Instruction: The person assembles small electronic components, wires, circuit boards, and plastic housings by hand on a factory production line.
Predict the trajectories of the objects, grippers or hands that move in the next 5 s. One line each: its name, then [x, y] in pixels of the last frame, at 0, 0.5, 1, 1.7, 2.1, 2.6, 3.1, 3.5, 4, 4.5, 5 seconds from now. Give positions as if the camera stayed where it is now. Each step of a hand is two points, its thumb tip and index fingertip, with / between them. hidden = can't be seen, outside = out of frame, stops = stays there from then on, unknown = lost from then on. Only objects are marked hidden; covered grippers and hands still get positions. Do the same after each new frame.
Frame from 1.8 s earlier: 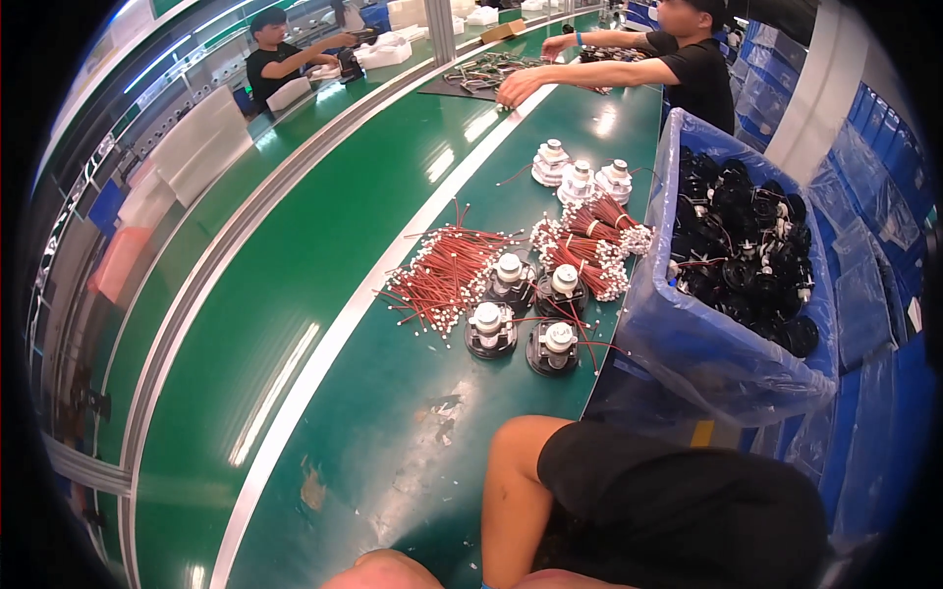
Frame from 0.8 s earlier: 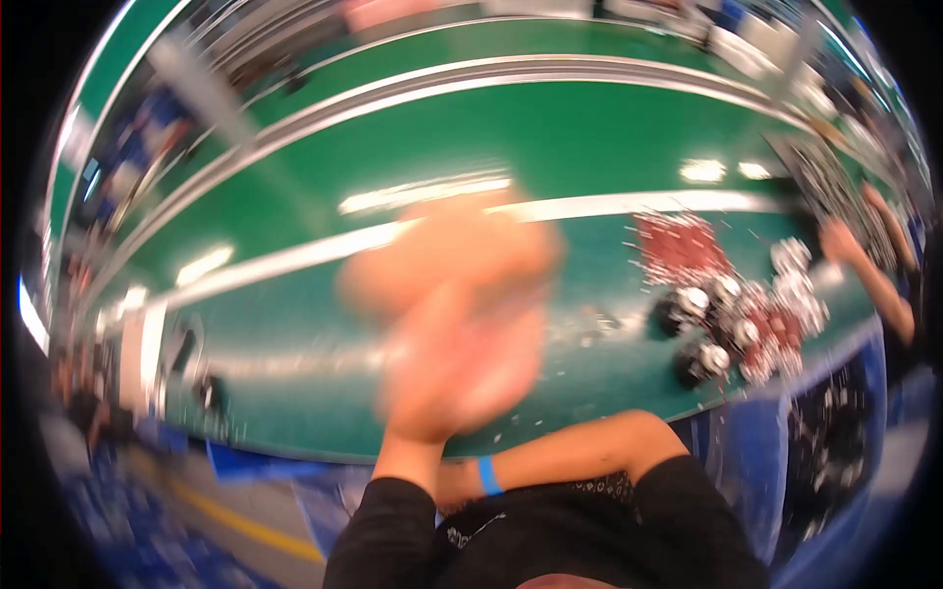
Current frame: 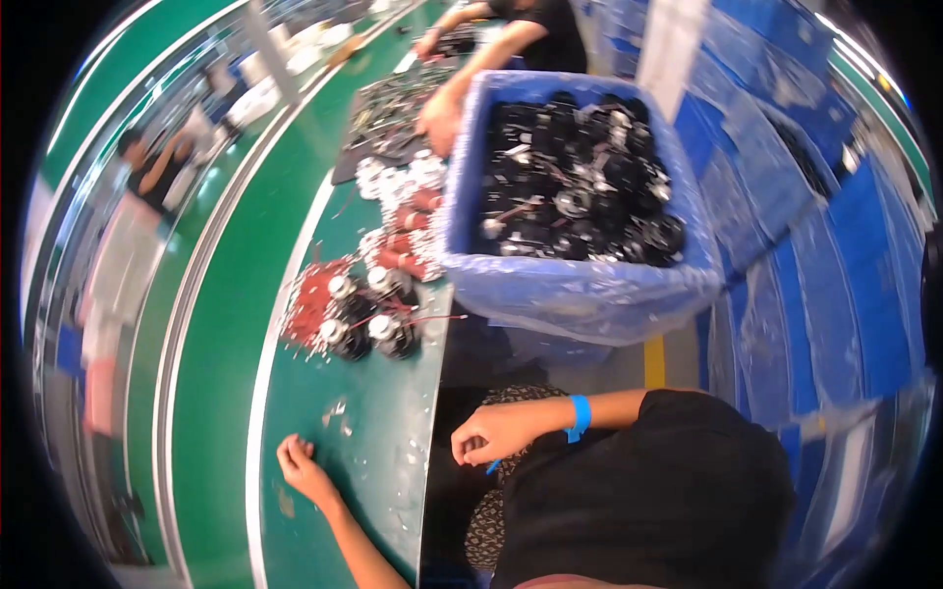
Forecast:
bunch of green wired circuit boards: [389, 112] [389, 112] [389, 112] [389, 112] [389, 112] [398, 142] [399, 137] [407, 107] [381, 46] [161, 323] outside
left hand: [289, 442]/[297, 438] [271, 441]/[280, 435] [280, 444]/[290, 442] [305, 447]/[276, 440] [302, 447]/[274, 441] unknown
right hand: [470, 463]/[467, 463] [518, 422]/[509, 420] [566, 293]/[549, 290] [427, 120]/[425, 95] [413, 129]/[408, 104] [393, 150]/[401, 116] [399, 143]/[402, 130] [393, 108]/[397, 105] [357, 46]/[365, 39] [138, 345]/[130, 320] outside

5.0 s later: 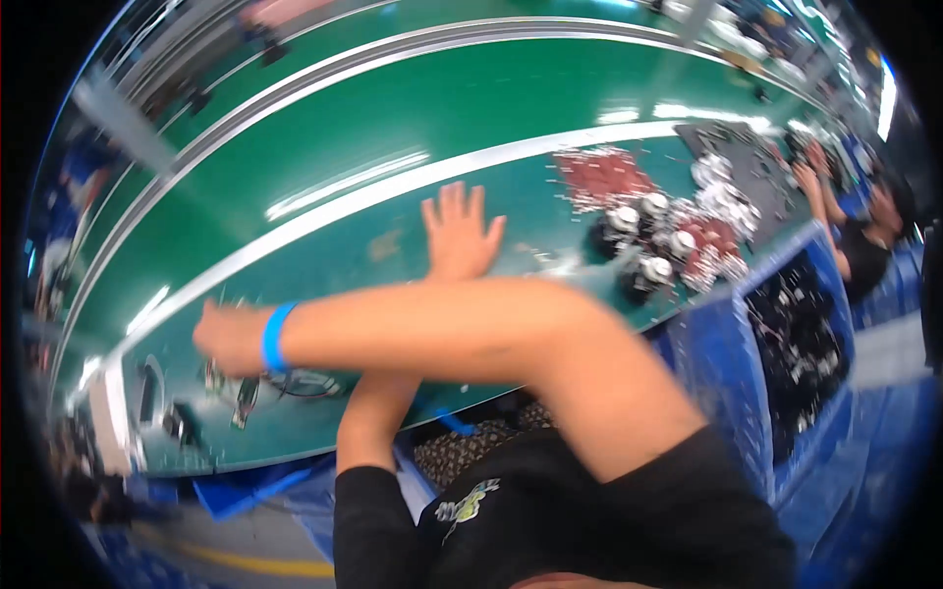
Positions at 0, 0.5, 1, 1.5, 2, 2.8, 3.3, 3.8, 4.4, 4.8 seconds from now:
bunch of green wired circuit boards: [248, 375] [283, 339] stops
black housing with white motor: [645, 277] [645, 277] [645, 277] [645, 277] [629, 278] [563, 281] [513, 282] [506, 292] stops
green circuit board pair with wires: hidden hidden hidden hidden [244, 329] [279, 262] [418, 274] [430, 270] [456, 272] [457, 279]
left hand: [499, 222]/[473, 187] [487, 220]/[464, 190] [319, 308]/[284, 298] [262, 340]/[249, 328] [232, 318]/[229, 307] [260, 253]/[263, 237] [391, 226]/[418, 226] [406, 227]/[435, 226] [432, 248]/[444, 233] [437, 250]/[450, 233]
right hand: [232, 361]/[228, 351] [412, 368]/[399, 348] [625, 324]/[635, 299] [631, 284]/[666, 255] [619, 281]/[658, 248] [599, 273]/[606, 255] [517, 254]/[508, 242] [464, 197]/[457, 193] [460, 244]/[464, 238] [461, 250]/[465, 238]

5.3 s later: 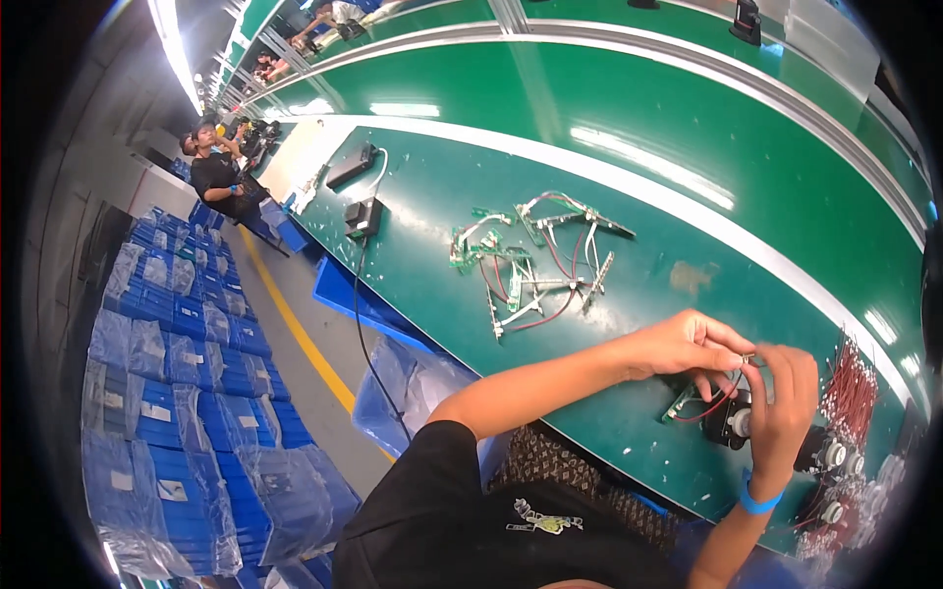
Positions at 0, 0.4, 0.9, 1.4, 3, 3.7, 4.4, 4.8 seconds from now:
green circuit board pair with wires: [700, 386] [694, 392] [693, 359] [685, 360] [709, 388] [712, 409] [708, 404] [709, 398]
left hand: [735, 358]/[749, 350] [729, 358]/[741, 350] [708, 319]/[716, 309] [705, 324]/[716, 329] [728, 355]/[754, 346] [733, 382]/[756, 356] [730, 373]/[751, 351] [733, 367]/[751, 347]
right hand: [751, 366]/[761, 356] [744, 370]/[753, 351] [738, 414]/[774, 383] [742, 446]/[765, 420] [725, 409]/[737, 396] [724, 403]/[741, 391] [731, 400]/[741, 401] [733, 392]/[741, 392]

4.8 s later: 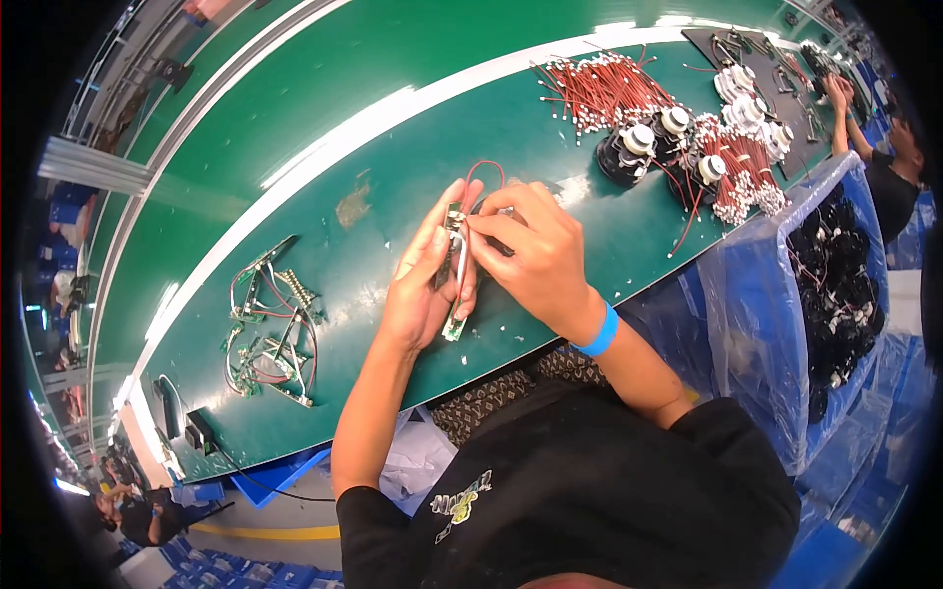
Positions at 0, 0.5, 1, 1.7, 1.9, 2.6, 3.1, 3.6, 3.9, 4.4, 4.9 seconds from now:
black housing with white motor: [498, 230] [489, 234] [332, 196] [329, 206] stops
black housing with white motor: [625, 153] [625, 153] [625, 153] [625, 153] [608, 159] [492, 215] [476, 210] [492, 212] stops
green circuit board pair with wires: [455, 265] [449, 228] [295, 200] [301, 217] stops
green circuit board pair with wires: hidden hidden hidden hidden hidden [268, 266] [342, 286] [395, 283] [410, 283] [388, 283] [390, 266]
left hand: [439, 225]/[455, 184] [435, 215]/[436, 186] [294, 199]/[292, 192] [379, 234]/[413, 243] [258, 239]/[247, 221] [231, 256]/[231, 251] [296, 242]/[312, 234] [371, 245]/[378, 209] [371, 248]/[385, 217] [362, 245]/[361, 225] [361, 232]/[357, 213]
right hand: [478, 230]/[479, 225] [483, 260]/[492, 195] [323, 226]/[328, 165] [616, 146]/[646, 101] [593, 154]/[616, 106] [493, 162]/[479, 144] [453, 211]/[473, 195] [459, 150]/[452, 148] [446, 111]/[429, 113] [397, 171]/[391, 164] [411, 223]/[402, 216]

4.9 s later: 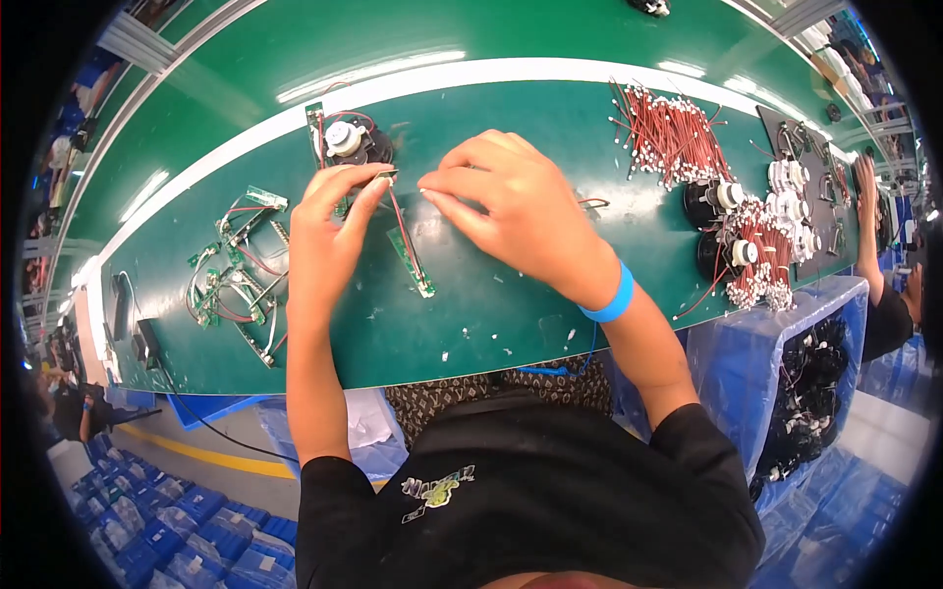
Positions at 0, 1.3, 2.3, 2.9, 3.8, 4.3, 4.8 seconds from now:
black housing with white motor: [522, 210] [522, 210] [522, 210] [522, 210] [522, 210] [495, 219] [381, 194]
green circuit board pair with wires: [402, 233] [385, 230] [426, 233] [471, 261] [482, 269] [433, 231] [363, 252]
left hand: [383, 186]/[384, 164] [386, 205]/[400, 181] [399, 184]/[419, 158] [445, 209]/[469, 167] [463, 229]/[481, 188] [424, 191]/[436, 160] [377, 153]/[324, 123]
right hand: [444, 197]/[438, 186] [425, 214]/[421, 192] [596, 176]/[588, 161] [507, 236]/[511, 221] [489, 236]/[497, 222] [511, 245]/[537, 192] [433, 161]/[417, 137]

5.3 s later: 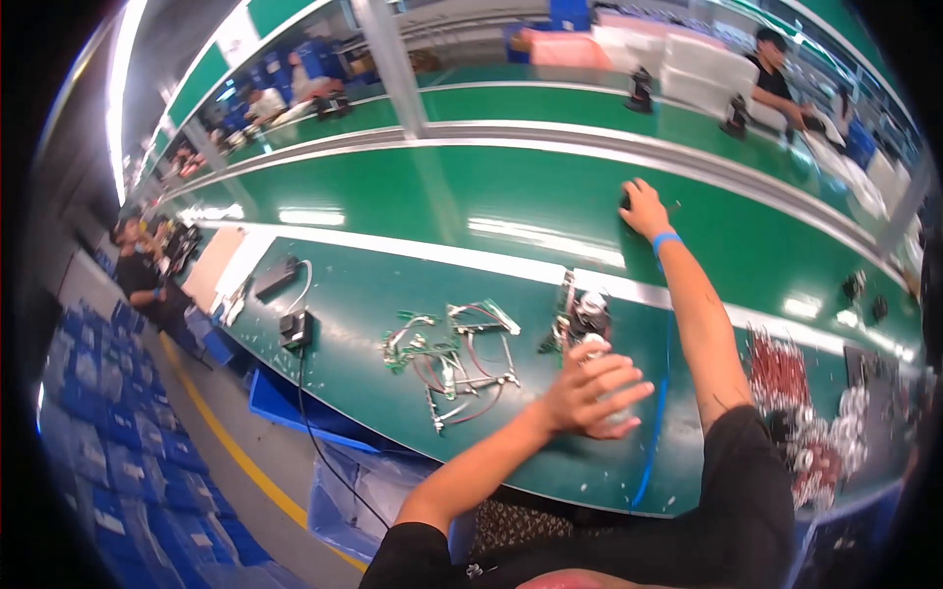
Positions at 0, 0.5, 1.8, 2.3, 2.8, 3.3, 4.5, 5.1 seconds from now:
black housing with white motor: [631, 200] [673, 347] [610, 378] [618, 376] [606, 363] [606, 362] [600, 368] [599, 368]
red wire with white connectors: hidden hidden [732, 332] [665, 354] [661, 359] [650, 369] [656, 334] [655, 333]
left hand: [635, 411]/[646, 385] [626, 376]/[639, 330] [638, 414]/[640, 352] [647, 416]/[636, 339] [640, 391]/[619, 343] [634, 395]/[637, 337] [630, 404]/[640, 348] [634, 405]/[638, 349]
right hand: [618, 213]/[624, 186] [661, 315]/[651, 342] [724, 340]/[724, 338] [669, 359]/[662, 352] [666, 362]/[662, 359] [654, 379]/[652, 373] [653, 384]/[652, 388] [653, 378]/[653, 385]

